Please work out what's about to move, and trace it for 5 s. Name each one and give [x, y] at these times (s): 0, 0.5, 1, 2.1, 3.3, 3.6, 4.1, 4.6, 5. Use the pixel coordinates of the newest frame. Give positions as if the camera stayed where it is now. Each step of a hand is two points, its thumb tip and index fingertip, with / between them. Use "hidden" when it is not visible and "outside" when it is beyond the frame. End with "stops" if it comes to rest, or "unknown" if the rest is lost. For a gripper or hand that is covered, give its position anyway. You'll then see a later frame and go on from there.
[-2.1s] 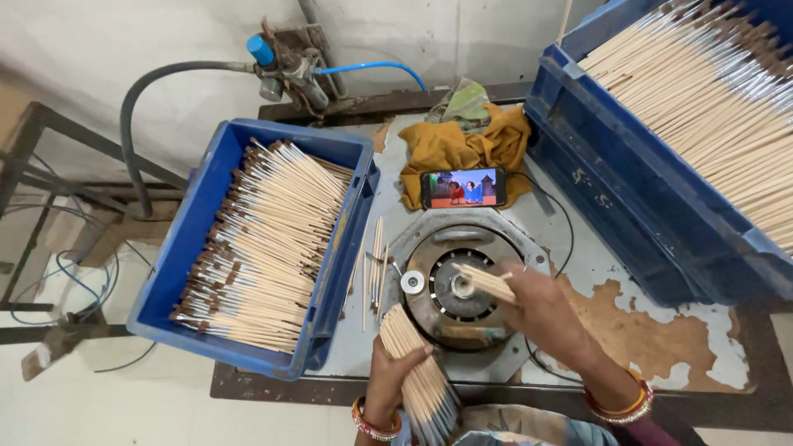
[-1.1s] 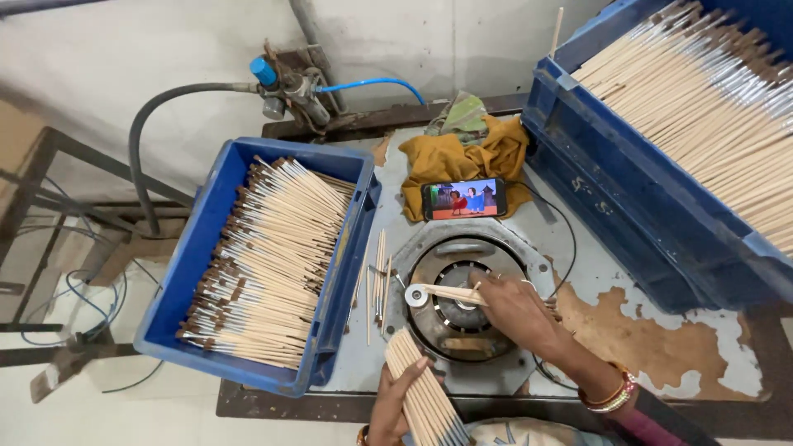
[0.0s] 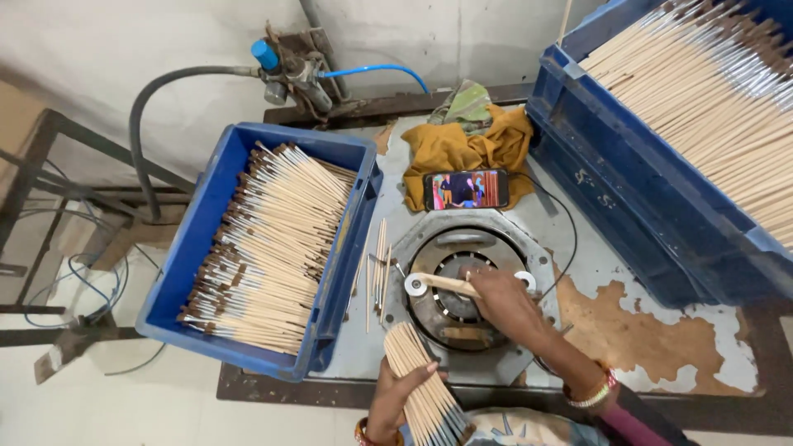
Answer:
small bunch of wooden paintbrushes: [471, 289] [482, 291] [446, 337] [495, 288] [478, 299] [455, 353] [478, 297] [501, 306] [479, 299]
left hand: [430, 368]/[422, 356] [429, 356]/[425, 348] [443, 366]/[431, 340] [441, 365]/[439, 352] [421, 378]/[414, 364] [440, 369]/[432, 340] [418, 366]/[416, 357] [439, 359]/[430, 341] [421, 371]/[418, 361]
right hand: [473, 295]/[465, 280] [487, 295]/[472, 275] [456, 337]/[450, 318] [483, 305]/[480, 287] [480, 297]/[470, 283] [457, 356]/[455, 338] [479, 295]/[471, 277] [484, 333]/[472, 304] [478, 300]/[468, 282]

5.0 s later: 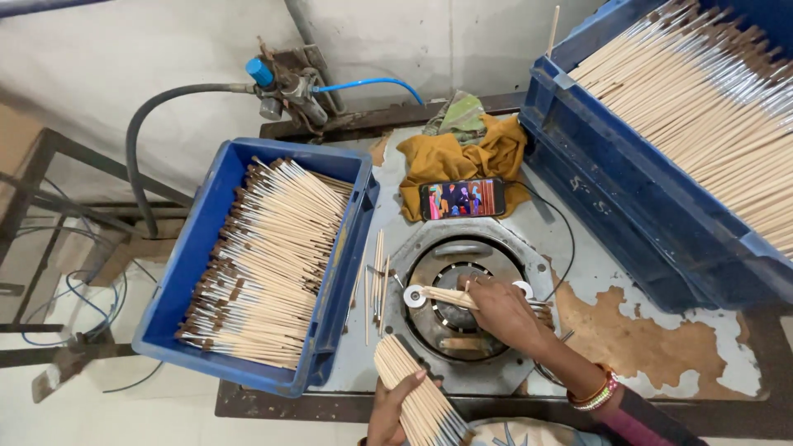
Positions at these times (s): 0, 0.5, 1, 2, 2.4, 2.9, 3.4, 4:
large bundle of wooden paintbrushes: [416, 394] [418, 379] [418, 394] [423, 392] [419, 386] [433, 396] [444, 403] [403, 371]
small bunch of wooden paintbrushes: [475, 300] [489, 290] [463, 317] [455, 360] [477, 294] [510, 291] [483, 313] [642, 338]
left hand: [419, 373]/[416, 363] [437, 362]/[430, 349] [432, 376]/[419, 359] [444, 374]/[436, 347] [423, 365]/[421, 355] [436, 367]/[428, 347] [456, 381]/[443, 356] [410, 359]/[417, 354]
right hand: [474, 301]/[463, 283] [483, 311]/[473, 294] [453, 329]/[455, 301] [466, 362]/[456, 345] [479, 299]/[466, 271] [488, 297]/[489, 289] [454, 321]/[464, 317] [629, 327]/[613, 309]

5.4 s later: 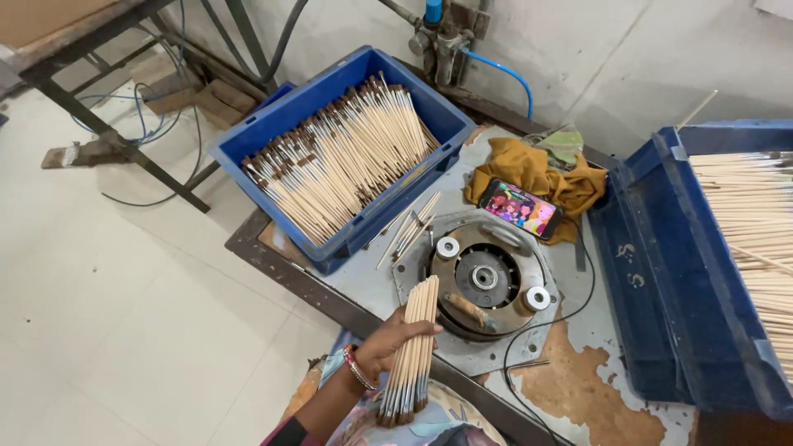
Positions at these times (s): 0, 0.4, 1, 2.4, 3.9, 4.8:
large bundle of wooden paintbrushes: [413, 351] [411, 349] [412, 346] [400, 337] [398, 338] [389, 339]
small bunch of wooden paintbrushes: hidden hidden hidden [508, 273] [503, 285] [497, 290]
left hand: [437, 328]/[433, 315] [435, 326]/[429, 313] [434, 324]/[427, 312] [416, 323]/[415, 312] [409, 318]/[410, 317] [404, 331]/[402, 325]

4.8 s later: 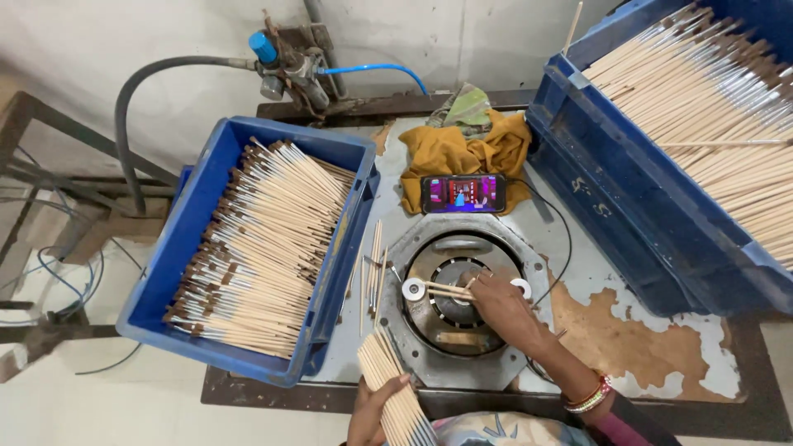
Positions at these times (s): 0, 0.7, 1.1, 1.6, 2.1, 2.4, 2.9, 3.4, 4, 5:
large bundle of wooden paintbrushes: [395, 393] [401, 384] [406, 385] [399, 388] [413, 383] [401, 388] [416, 387] [405, 383] [412, 387] [410, 388]
small bunch of wooden paintbrushes: [468, 292] [473, 290] [441, 333] [471, 289] [491, 319] [473, 289] [463, 341] [465, 286] [477, 291] [473, 294]
left hand: [405, 378]/[401, 369] [411, 369]/[406, 358] [426, 373]/[417, 352] [398, 365]/[400, 358] [431, 370]/[423, 353] [399, 362]/[404, 356] [431, 374]/[421, 350] [412, 366]/[408, 357] [409, 359]/[411, 352] [414, 371]/[411, 361]
right hand: [474, 293]/[469, 282] [482, 293]/[468, 270] [457, 334]/[447, 318] [479, 291]/[469, 277] [478, 336]/[471, 323] [481, 290]/[472, 277] [474, 350]/[466, 335] [472, 289]/[462, 274] [486, 289]/[475, 272] [479, 292]/[468, 278]

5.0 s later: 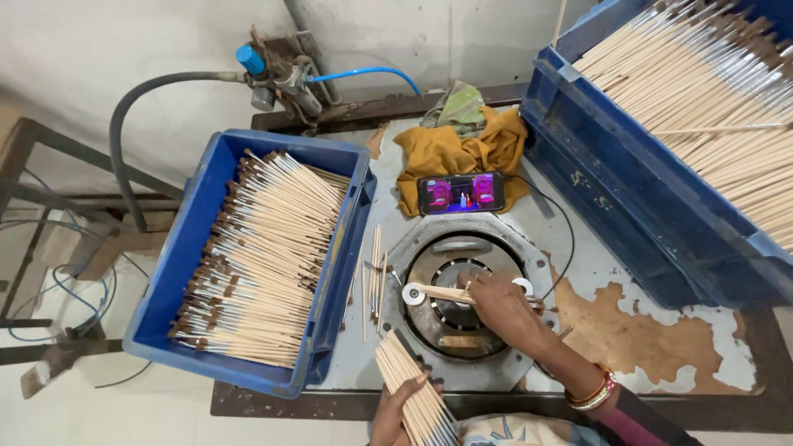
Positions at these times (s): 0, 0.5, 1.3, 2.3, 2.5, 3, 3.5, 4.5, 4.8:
small bunch of wooden paintbrushes: [471, 296] [504, 296] [477, 328] [479, 294] [471, 293] [483, 324] [469, 291] [459, 325] [510, 298]
left hand: [417, 374]/[414, 365] [430, 366]/[422, 353] [433, 373]/[424, 355] [419, 360]/[419, 357] [418, 369]/[420, 362] [439, 377]/[432, 358] [424, 379]/[415, 365] [430, 385]/[417, 368] [431, 370]/[424, 359]
right hand: [476, 294]/[465, 280] [481, 319]/[473, 305] [467, 344]/[462, 330] [485, 295]/[475, 277] [477, 292]/[465, 277] [471, 341]/[467, 324] [473, 299]/[464, 283] [458, 332]/[453, 312] [493, 322]/[480, 306]

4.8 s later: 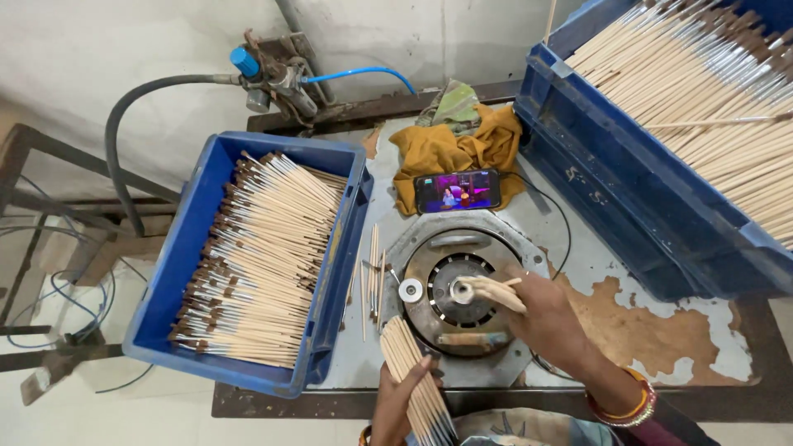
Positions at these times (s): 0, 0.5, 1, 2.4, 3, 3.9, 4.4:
large bundle of wooden paintbrushes: [415, 382] [415, 387] [421, 389] [426, 395] [425, 406] [420, 409] [416, 423]
small bunch of wooden paintbrushes: [504, 295] [463, 299] [478, 294] [488, 302] [477, 339] [768, 112] hidden
left hand: [429, 369]/[422, 358] [430, 379]/[424, 362] [420, 365]/[420, 361] [435, 378]/[430, 362] [443, 393]/[431, 375] [428, 383]/[416, 369] [422, 393]/[410, 380]
right hand: [487, 319]/[474, 304] [467, 307]/[454, 289] [483, 292]/[469, 273] [475, 321]/[474, 310] [453, 346]/[455, 342] [743, 127]/[762, 114] [728, 125]/[699, 105]

